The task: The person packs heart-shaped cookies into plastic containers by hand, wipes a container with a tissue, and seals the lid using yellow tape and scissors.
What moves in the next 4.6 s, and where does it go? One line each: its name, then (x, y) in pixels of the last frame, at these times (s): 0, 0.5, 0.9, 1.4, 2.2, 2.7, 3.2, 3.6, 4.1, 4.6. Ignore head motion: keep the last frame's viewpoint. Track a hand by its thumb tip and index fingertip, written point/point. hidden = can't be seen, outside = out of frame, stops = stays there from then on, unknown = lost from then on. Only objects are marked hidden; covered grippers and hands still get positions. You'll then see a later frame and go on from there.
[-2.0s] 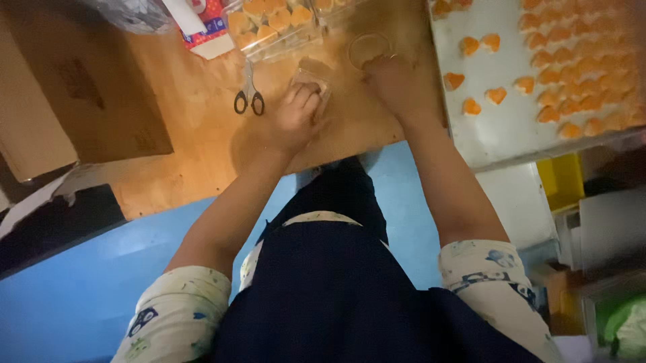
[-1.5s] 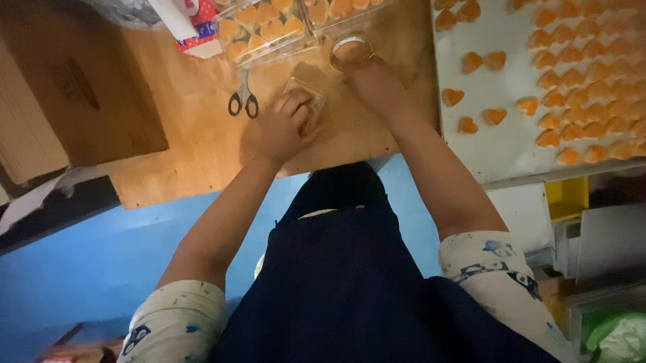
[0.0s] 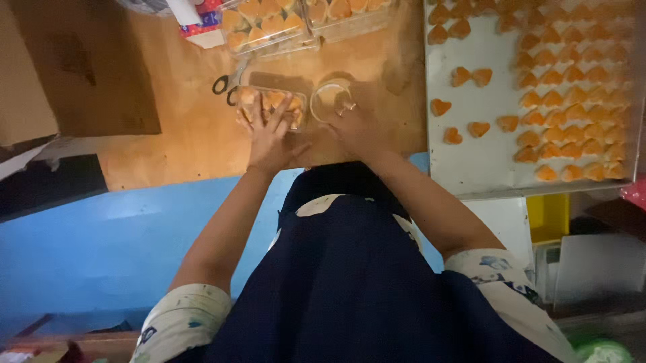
clear plastic container of cookies: (271, 108) (270, 111) (272, 112) (272, 112) (270, 113) (265, 124) (263, 126) (273, 118) (281, 122) (280, 127)
roll of yellow tape: (331, 102) (336, 109) (336, 105) (338, 78) (325, 73) (320, 107) (318, 106) (338, 102) (334, 68) (317, 77)
left hand: (307, 151)/(297, 118) (309, 152)/(299, 112) (318, 138)/(299, 118) (309, 134)/(305, 106) (307, 131)/(302, 116) (290, 153)/(288, 144) (275, 116)/(241, 100) (294, 115)/(278, 85) (299, 122)/(296, 92) (300, 136)/(302, 102)
right hand: (323, 125)/(330, 120) (324, 132)/(338, 137) (326, 123)/(336, 131) (329, 102)/(338, 104) (313, 97)/(321, 97) (307, 125)/(318, 113) (308, 133)/(321, 132) (344, 122)/(348, 125) (321, 103)/(335, 97) (303, 102)/(312, 102)

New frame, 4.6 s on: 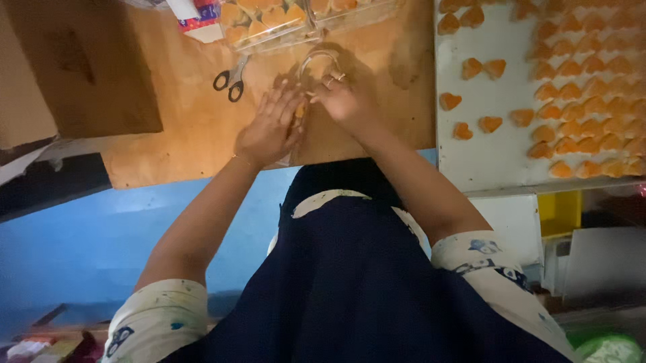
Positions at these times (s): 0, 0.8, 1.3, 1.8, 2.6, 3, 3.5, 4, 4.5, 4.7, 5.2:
clear plastic container of cookies: (283, 125) (280, 125) (282, 126) (268, 121) (267, 122) (268, 122) (268, 122) (269, 119) (263, 126) (268, 118) (273, 118)
roll of yellow tape: (320, 73) (320, 76) (315, 75) (310, 95) (332, 70) (321, 66) (312, 64) (300, 65) (305, 85) (308, 89) (349, 101)
left hand: (304, 133)/(305, 98) (301, 133)/(304, 101) (304, 137)/(305, 103) (287, 125)/(282, 88) (302, 121)/(288, 120) (302, 121)/(287, 125) (302, 122)/(288, 123) (305, 127)/(291, 117) (296, 122)/(231, 110) (272, 98)/(227, 92) (295, 126)/(285, 93)
right hand: (306, 98)/(315, 98) (305, 102)/(314, 100) (303, 96)/(309, 99) (299, 114)/(310, 105) (317, 101)/(333, 95) (310, 88)/(324, 91) (300, 98)/(313, 89) (295, 99)/(296, 86) (294, 114)/(305, 109) (298, 121)/(312, 118) (344, 128)/(353, 128)

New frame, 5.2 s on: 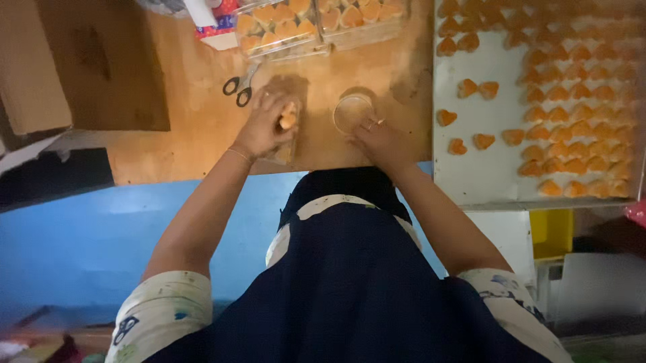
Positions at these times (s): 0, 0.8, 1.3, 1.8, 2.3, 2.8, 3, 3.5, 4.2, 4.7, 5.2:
clear plastic container of cookies: (281, 127) (288, 136) (289, 136) (248, 123) (254, 120) (254, 120) (254, 120) (254, 120) (254, 120) (249, 120) (242, 117)
roll of yellow tape: (354, 114) (321, 97) (316, 91) (305, 110) (291, 113) (291, 113) (291, 113) (291, 113) (291, 113) (291, 113) (315, 112)
black-handled scissors: (241, 85) (241, 85) (241, 85) (241, 85) (239, 87) (245, 87) (238, 86) (289, 184) (360, 155) (334, 135) (337, 134)
left hand: (302, 135)/(294, 104) (320, 168)/(302, 123) (317, 166)/(303, 126) (277, 138)/(279, 130) (309, 173)/(303, 180) (303, 184)/(306, 178) (311, 185)/(312, 177) (276, 167)/(293, 172) (327, 151)/(326, 140) (278, 137)/(277, 116) (314, 132)/(308, 127)
right hand: (348, 140)/(356, 140) (316, 118)/(328, 117) (300, 119)/(315, 115) (306, 139)/(305, 129) (227, 75)/(231, 85) (232, 98)/(220, 79) (221, 98)/(221, 78) (275, 200)/(268, 189) (338, 169)/(344, 155) (338, 137)/(341, 132) (345, 138)/(342, 129)

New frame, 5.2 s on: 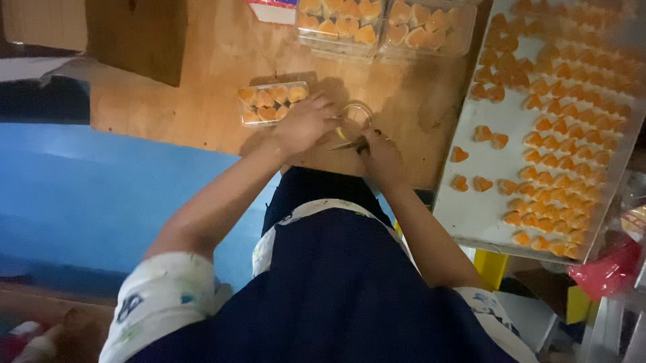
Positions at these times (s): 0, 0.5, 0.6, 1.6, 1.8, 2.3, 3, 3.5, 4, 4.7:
roll of yellow tape: (354, 121) (359, 116) (362, 119) (359, 124) (359, 125) (371, 116) stops
black-handled scissors: (355, 144) (355, 176) (346, 171) (333, 154) (333, 156) (367, 153) (378, 149) stops
left hand: (340, 137)/(335, 132) (340, 119)/(338, 119) (346, 126)/(350, 127) (341, 130)/(347, 128) (343, 132)/(348, 132) (359, 128)/(359, 131) (319, 130)/(310, 108) (320, 124)/(315, 118) stops
right hand: (367, 152)/(366, 142) (353, 200)/(357, 184) (343, 193)/(349, 183) (329, 159)/(327, 161) (329, 161)/(328, 164) (369, 168)/(373, 164) (325, 120)/(329, 111) (323, 118)/(320, 114) (319, 119)/(317, 116) (319, 127)/(325, 119)

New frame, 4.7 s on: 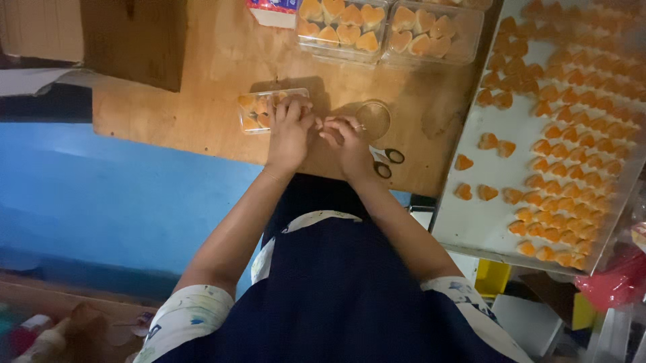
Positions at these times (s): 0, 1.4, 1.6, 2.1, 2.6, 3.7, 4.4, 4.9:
clear plastic container of cookies: (274, 111) (276, 113) (277, 113) (275, 111) (265, 117) (292, 119) (257, 116) (269, 124)
white tissue: hidden hidden hidden outside outside (259, 121) (295, 113) (319, 124)
left hand: (320, 127)/(314, 128) (308, 134)/(290, 94) (308, 133)/(291, 94) (289, 117)/(292, 93) (252, 155)/(219, 85) (275, 118)/(270, 94) (238, 129)/(246, 96) (262, 135)/(259, 103)
right hand: (320, 134)/(326, 126) (308, 149)/(323, 126) (307, 145)/(324, 121) (292, 100)/(306, 73) outside (248, 100)/(256, 106) (297, 89)/(300, 103) (321, 98)/(322, 101)

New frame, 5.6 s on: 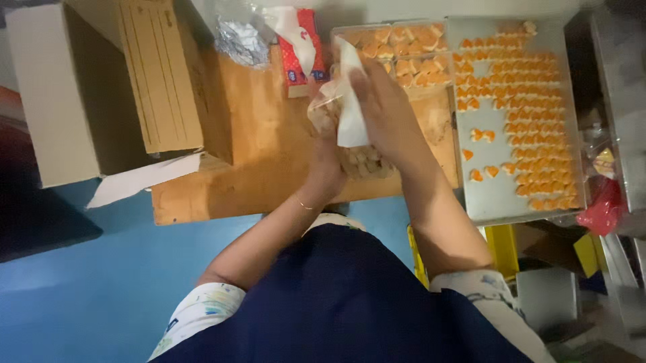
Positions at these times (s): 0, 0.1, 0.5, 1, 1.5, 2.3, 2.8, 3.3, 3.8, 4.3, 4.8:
clear plastic container of cookies: (338, 116) (335, 110) (317, 88) (346, 109) (308, 85) (304, 153) (272, 138) outside (132, 87) (146, 82) (137, 77)
white tissue: (351, 96) (330, 96) (348, 118) (326, 38) (368, 99) (358, 148) (263, 139) (116, 125) (204, 67) (181, 90) (164, 107)
open cardboard box: (119, 96) (119, 96) (119, 96) (119, 96) (119, 96) (119, 96) (119, 96) (149, 90) (205, 79) (208, 86) (196, 89)
left hand: (322, 120)/(309, 88) (336, 121)/(339, 106) (291, 98)/(319, 76) (295, 92)/(349, 83) (259, 86)/(292, 58) (261, 153)/(290, 126) (185, 175)/(170, 139) (226, 185)/(193, 114) (238, 165)/(238, 167) (228, 176)/(229, 175) (220, 181)/(219, 182)
right hand: (355, 77)/(346, 70) (317, 82)/(330, 59) (328, 127)/(337, 69) (325, 32)/(359, 53) (274, 89)/(285, 53) (347, 151)/(344, 112) (277, 168)/(279, 122) outside (131, 106)/(149, 97) (125, 98)/(140, 86) (125, 83)/(145, 78)

